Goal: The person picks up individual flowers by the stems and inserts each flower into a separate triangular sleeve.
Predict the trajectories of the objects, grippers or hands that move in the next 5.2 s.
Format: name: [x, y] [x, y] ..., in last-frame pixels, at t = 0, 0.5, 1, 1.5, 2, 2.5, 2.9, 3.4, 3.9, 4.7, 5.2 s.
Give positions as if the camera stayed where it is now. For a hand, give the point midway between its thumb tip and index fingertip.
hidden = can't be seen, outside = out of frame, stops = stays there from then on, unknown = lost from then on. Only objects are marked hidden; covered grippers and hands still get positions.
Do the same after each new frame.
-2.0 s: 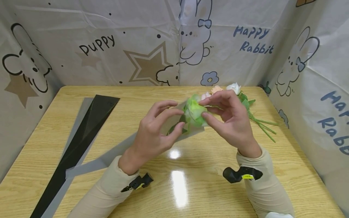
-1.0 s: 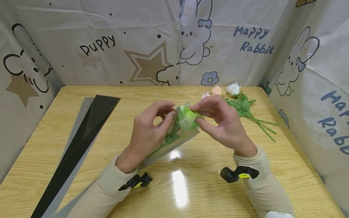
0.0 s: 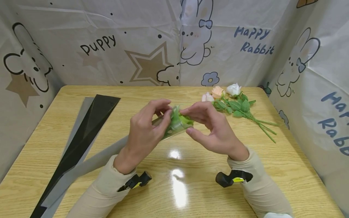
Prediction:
light green rose: [176, 123] [175, 124] [174, 124] [172, 123] [172, 126] [163, 126] [164, 127] [163, 127] [161, 124] [169, 126] [177, 134]
gray triangular sleeve: [116, 151] [119, 138] [119, 142] [117, 143] [117, 135] [117, 130] [116, 133] [115, 134] [123, 136] [118, 137] [122, 137]
left hand: [167, 107] [168, 108] [167, 108] [166, 108] [171, 111] [171, 113] [173, 115] [172, 115] [167, 112] [164, 113] [171, 123]
right hand: [184, 120] [178, 125] [181, 123] [180, 125] [175, 130] [173, 131] [175, 133] [174, 136] [176, 132] [163, 131] [165, 135]

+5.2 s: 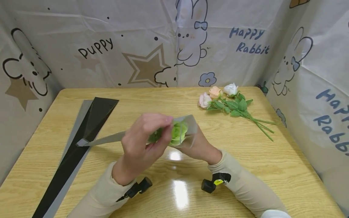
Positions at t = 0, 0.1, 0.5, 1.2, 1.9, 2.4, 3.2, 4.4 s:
light green rose: [173, 133] [173, 132] [181, 116] [200, 91] [179, 101] [179, 102] [174, 109] [175, 111]
gray triangular sleeve: [119, 137] [118, 137] [155, 121] [177, 123] [174, 137] [175, 141] [176, 145] [176, 146]
left hand: [167, 122] [165, 120] [160, 111] [168, 112] [165, 110] [168, 115] [168, 126] [135, 104]
right hand: [162, 134] [164, 132] [171, 121] [198, 97] [180, 102] [181, 103] [180, 112] [184, 112]

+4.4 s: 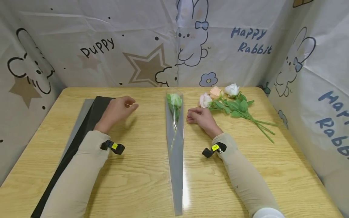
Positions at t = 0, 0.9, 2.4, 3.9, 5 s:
black triangular sleeve: [75, 145] [95, 119] [92, 128] [133, 130] [145, 137]
left hand: [135, 104] [95, 108] [91, 99] [143, 103] [160, 103]
right hand: [184, 112] [184, 112] [183, 114] [182, 109] [175, 116]

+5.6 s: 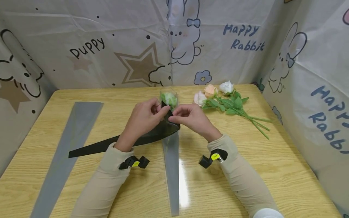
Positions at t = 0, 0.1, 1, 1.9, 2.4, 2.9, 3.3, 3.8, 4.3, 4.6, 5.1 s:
black triangular sleeve: [139, 139] [139, 140] [140, 142] [141, 142] [144, 141] [146, 138] [125, 137] [125, 135] [128, 124] [128, 124] [124, 133]
left hand: [162, 111] [161, 111] [163, 115] [164, 117] [167, 116] [170, 107] [171, 109] [170, 111] [169, 112] [166, 111] [165, 111]
right hand: [168, 118] [167, 118] [169, 113] [173, 110] [174, 109] [176, 107] [175, 109] [178, 108] [180, 109] [182, 108] [180, 105]

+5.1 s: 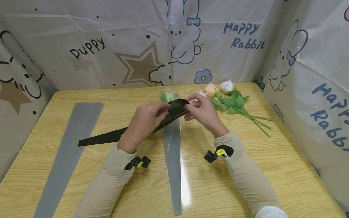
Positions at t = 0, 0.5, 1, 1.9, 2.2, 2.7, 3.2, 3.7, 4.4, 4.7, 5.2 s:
black triangular sleeve: [125, 133] [145, 134] [126, 132] [121, 132] [120, 132] [120, 131] [120, 131] [119, 132] [119, 133] stops
white rose: [238, 99] [238, 99] [238, 99] [238, 99] [238, 99] [228, 90] [228, 91] [233, 87] [244, 83] [243, 80] [236, 76]
left hand: [166, 110] [165, 108] [163, 107] stops
right hand: [181, 104] [182, 101] [188, 100] [223, 88] [229, 91] [227, 96] [226, 97] [230, 91] [238, 72] [239, 64] [239, 59]

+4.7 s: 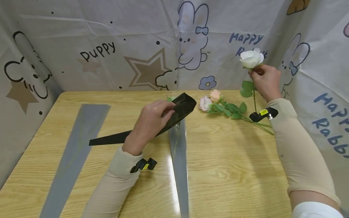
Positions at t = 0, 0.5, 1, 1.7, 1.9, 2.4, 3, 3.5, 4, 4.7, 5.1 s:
black triangular sleeve: [129, 136] [130, 136] [131, 135] [131, 135] [132, 135] [135, 134] stops
white rose: [252, 87] [250, 83] [257, 73] [257, 81] [259, 82] [276, 87] [280, 86] [273, 87] [262, 86] [251, 89] [242, 89]
left hand: [171, 110] [172, 111] [173, 111] [173, 112] [173, 112] [175, 114] [177, 115] stops
right hand: [244, 72] [245, 67] [241, 69] [247, 73] [254, 72] [278, 72] [281, 73] [267, 75] [248, 77] [230, 81] [223, 83]

